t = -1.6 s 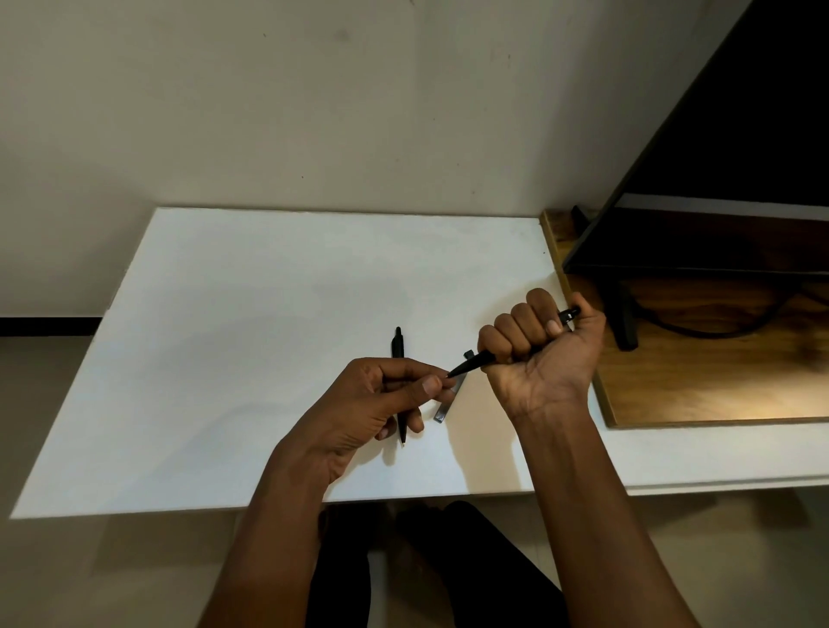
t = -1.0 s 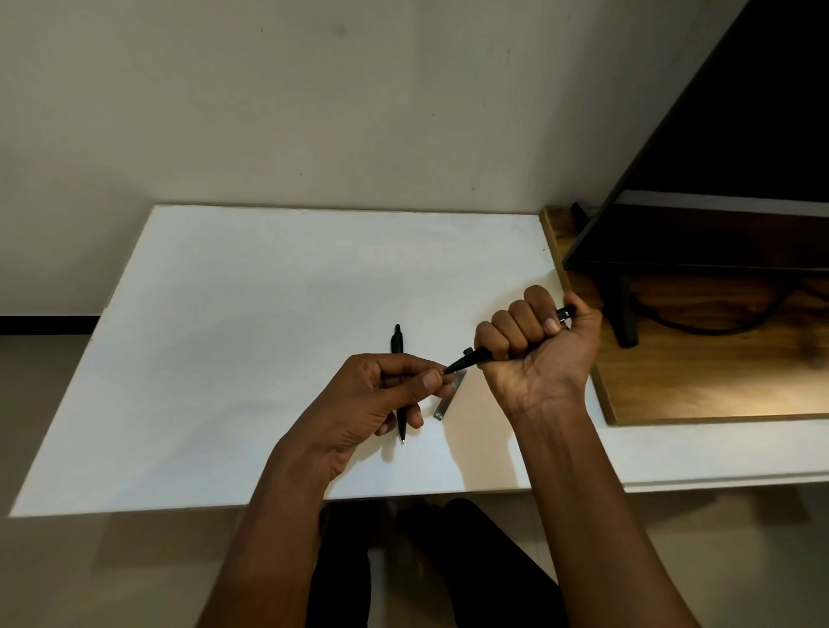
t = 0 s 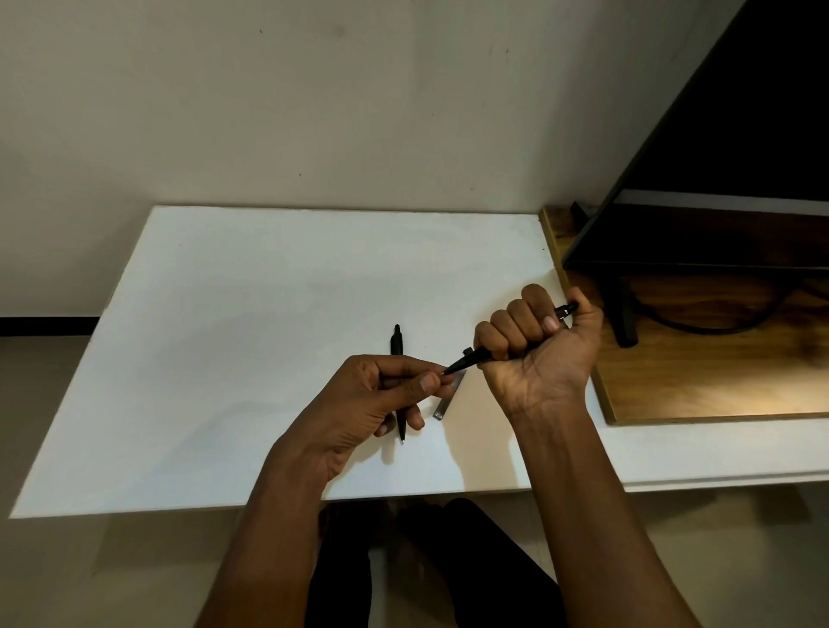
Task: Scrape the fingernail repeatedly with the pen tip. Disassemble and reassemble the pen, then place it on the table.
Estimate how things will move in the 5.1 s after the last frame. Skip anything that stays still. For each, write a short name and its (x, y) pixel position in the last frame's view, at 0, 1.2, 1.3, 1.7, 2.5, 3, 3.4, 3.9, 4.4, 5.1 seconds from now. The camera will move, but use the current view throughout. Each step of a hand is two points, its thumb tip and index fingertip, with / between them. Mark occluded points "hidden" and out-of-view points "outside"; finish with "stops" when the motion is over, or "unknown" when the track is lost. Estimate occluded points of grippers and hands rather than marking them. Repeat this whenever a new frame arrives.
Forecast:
black mechanical pencil: (510, 341) (420, 382) (420, 382) (418, 377) (388, 381) stops
black mechanical pencil: (399, 382) (401, 383) (400, 383) (392, 370) (401, 386) (393, 376) (388, 370) (375, 365) (383, 368) (386, 376)
small black pencil end cap: (396, 329) (397, 329) (393, 329) (391, 314) (416, 326) (423, 333) (440, 322) (426, 350) stops
tiny white pencil eraser: hidden hidden hidden hidden hidden hidden (419, 333) (402, 325) (411, 329) (424, 341)
left hand: (436, 378)/(453, 374) (412, 375)/(389, 381) (409, 376)/(389, 380) (399, 371)/(386, 392) (421, 348)/(412, 344) (413, 353)/(416, 356) (407, 355)/(411, 355) (391, 348)/(395, 345) (397, 352)/(397, 348) (403, 357)/(406, 354)
right hand: (562, 288)/(548, 331) (409, 353)/(428, 364) (409, 353)/(429, 364) (418, 339)/(435, 357) (420, 321)/(414, 320) (428, 330)/(422, 330) (446, 319)/(438, 324) (430, 350)/(429, 351) (458, 310)/(455, 312) (435, 340)/(431, 345)

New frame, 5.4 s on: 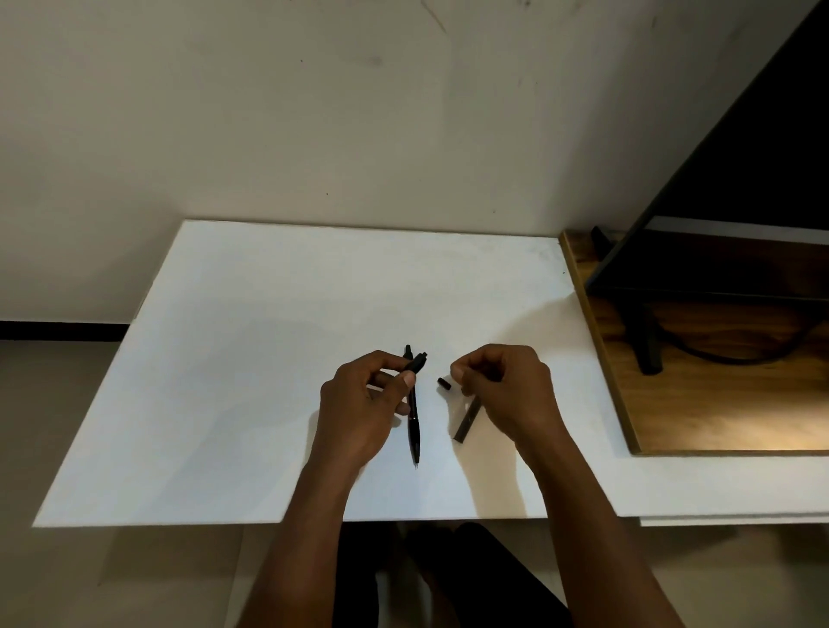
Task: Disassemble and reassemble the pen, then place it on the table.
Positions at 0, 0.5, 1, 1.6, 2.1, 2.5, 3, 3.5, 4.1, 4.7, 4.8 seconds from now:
black mechanical pencil: (394, 387) (392, 385) (395, 384) (399, 393) (429, 416) (411, 394) (387, 371) (385, 376) (388, 373) (387, 375) (391, 380)
clear pencil lead case: (469, 417) (469, 417) (469, 417) (476, 420) (481, 413) (482, 386) (459, 359) (456, 355) stops
tiny white pencil eraser: (444, 372) (442, 384) (439, 396) stops
left hand: (408, 371)/(411, 367) (407, 369)/(410, 365) (407, 368)/(410, 366) (428, 383)/(424, 367) (465, 422)/(453, 409) (454, 389)/(451, 385) (429, 351)/(426, 350) (422, 354)/(420, 352) (429, 354)/(426, 346) (427, 355)/(425, 350) (429, 363)/(426, 359)
right hand: (460, 372)/(455, 375) (441, 390)/(439, 387) (512, 373)/(514, 369) (490, 411)/(467, 395) (488, 410)/(473, 405) (486, 386)/(480, 372) (460, 374)/(449, 363) (474, 361)/(466, 348) (469, 362)/(455, 355) (479, 348)/(469, 345) (484, 342)/(472, 339)

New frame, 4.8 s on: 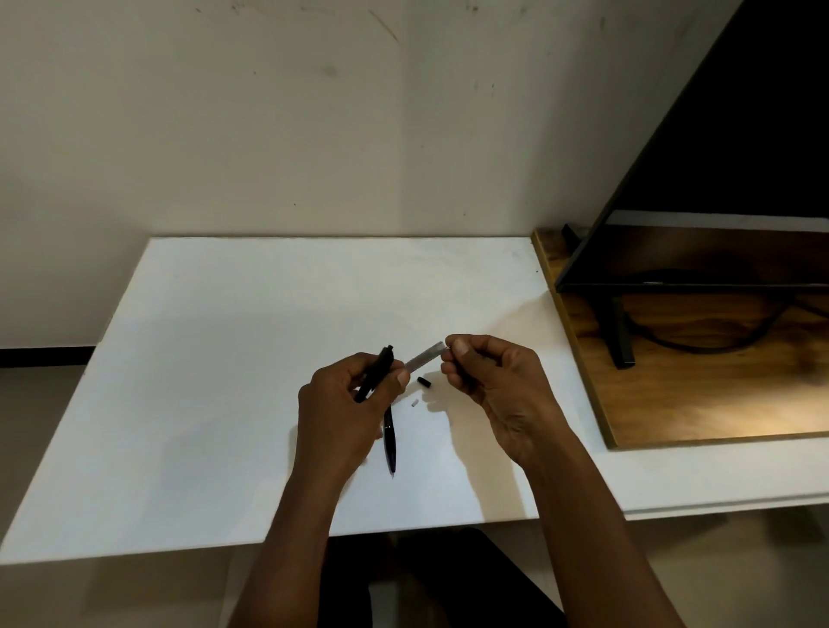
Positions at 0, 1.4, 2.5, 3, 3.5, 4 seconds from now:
black mechanical pencil: (365, 390) (380, 407) (381, 396) stops
clear pencil lead case: (422, 357) (430, 376) (442, 426) stops
thin pencil lead: hidden (446, 402) (446, 365) (436, 356) (435, 359) hidden
left hand: (402, 370)/(400, 367) (425, 392)/(421, 393) (399, 377)/(402, 378) (407, 383)/(408, 378) (411, 383)/(411, 377) (403, 373)/(404, 368)
right hand: (457, 346)/(446, 344) (441, 373)/(434, 373) (464, 350)/(467, 340) (463, 339)/(465, 328) (456, 342)/(458, 331) (419, 351)/(417, 351)

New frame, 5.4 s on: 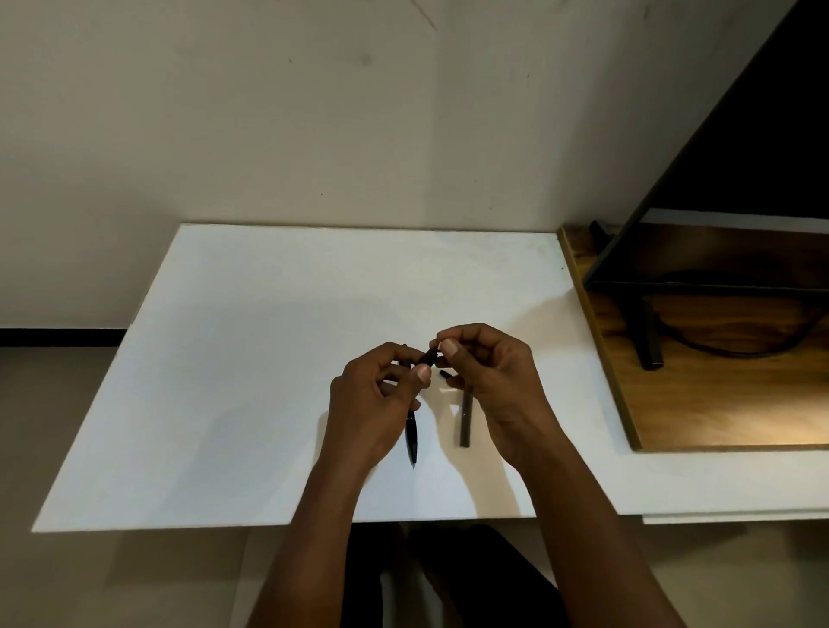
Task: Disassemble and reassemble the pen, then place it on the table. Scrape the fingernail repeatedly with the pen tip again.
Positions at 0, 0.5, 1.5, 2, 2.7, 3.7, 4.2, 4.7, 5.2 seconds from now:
black mechanical pencil: (404, 386) (405, 387) (398, 382) (402, 386) (405, 388) (542, 370) (537, 374) (531, 374) (530, 373)
small black pencil end cap: (444, 375) (444, 374) (443, 372) (465, 326) (437, 355) (603, 333) (602, 346) (595, 346) (594, 343)
left hand: (424, 365)/(425, 359) (425, 367)/(427, 361) (413, 360)/(418, 353) (418, 363)/(422, 355) (422, 367)/(426, 358) (441, 394)/(454, 393) (463, 413)/(471, 410) stops
right hand: (447, 343)/(441, 340) (445, 350)/(439, 341) (453, 365)/(448, 359) (466, 331)/(463, 316) (446, 345)/(439, 339) (606, 319)/(574, 345) (586, 328)/(581, 364) (575, 328)/(574, 362) (575, 324)/(573, 359)

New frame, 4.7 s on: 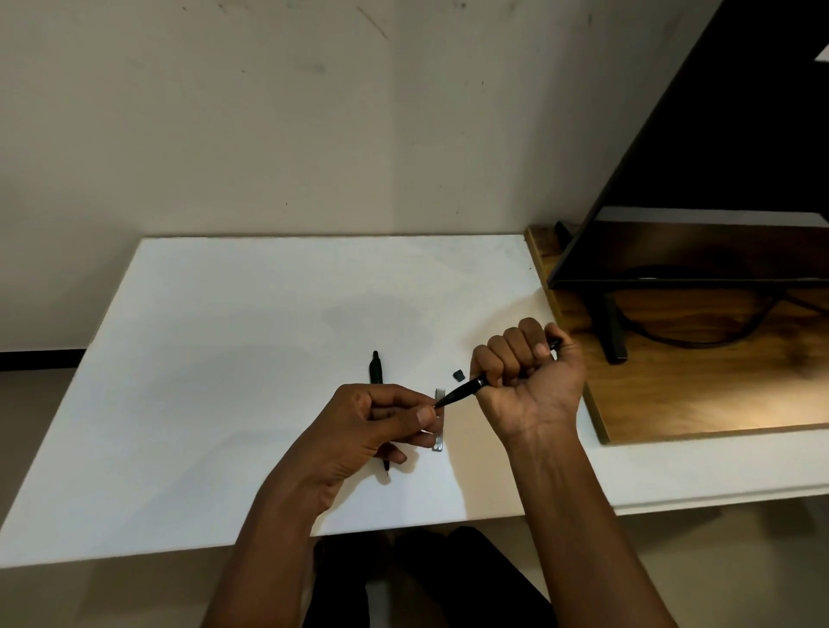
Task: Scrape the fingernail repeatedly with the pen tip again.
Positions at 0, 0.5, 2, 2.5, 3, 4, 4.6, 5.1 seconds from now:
right hand: (540, 326)/(539, 359) (540, 322)/(537, 357) (543, 322)/(541, 356) (538, 328)/(541, 356) (537, 327)/(541, 357) (545, 306)/(541, 346) (543, 312)/(540, 349) (540, 315)/(541, 350)

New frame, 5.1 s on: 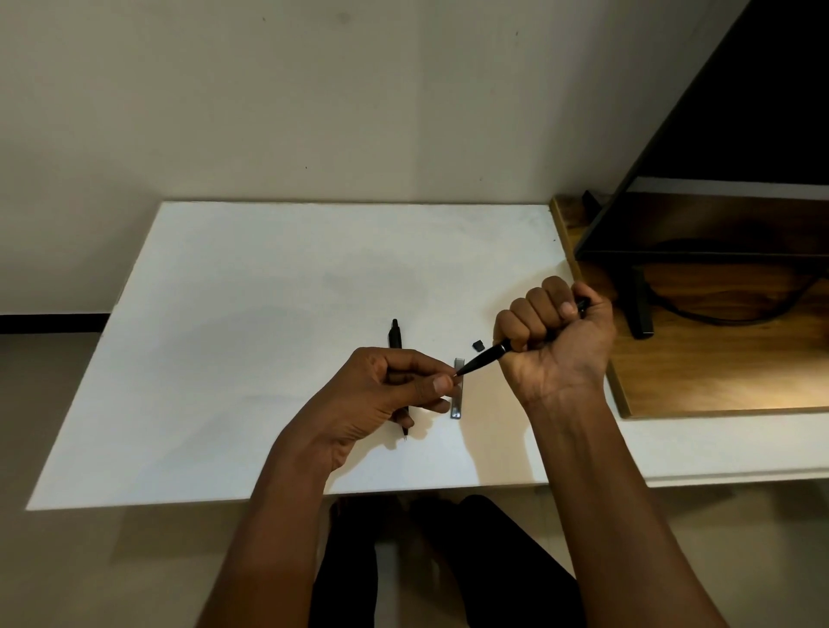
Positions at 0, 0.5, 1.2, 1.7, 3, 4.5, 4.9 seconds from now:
small black pencil end cap: (586, 303) (583, 304) (585, 299) (586, 299) (581, 300) (582, 289) (584, 286)
right hand: (566, 284)/(568, 318) (564, 284)/(564, 316) (566, 282)/(563, 316) (569, 281)/(564, 318) (561, 281)/(561, 316) (577, 272)/(547, 322) (587, 267)/(545, 322)

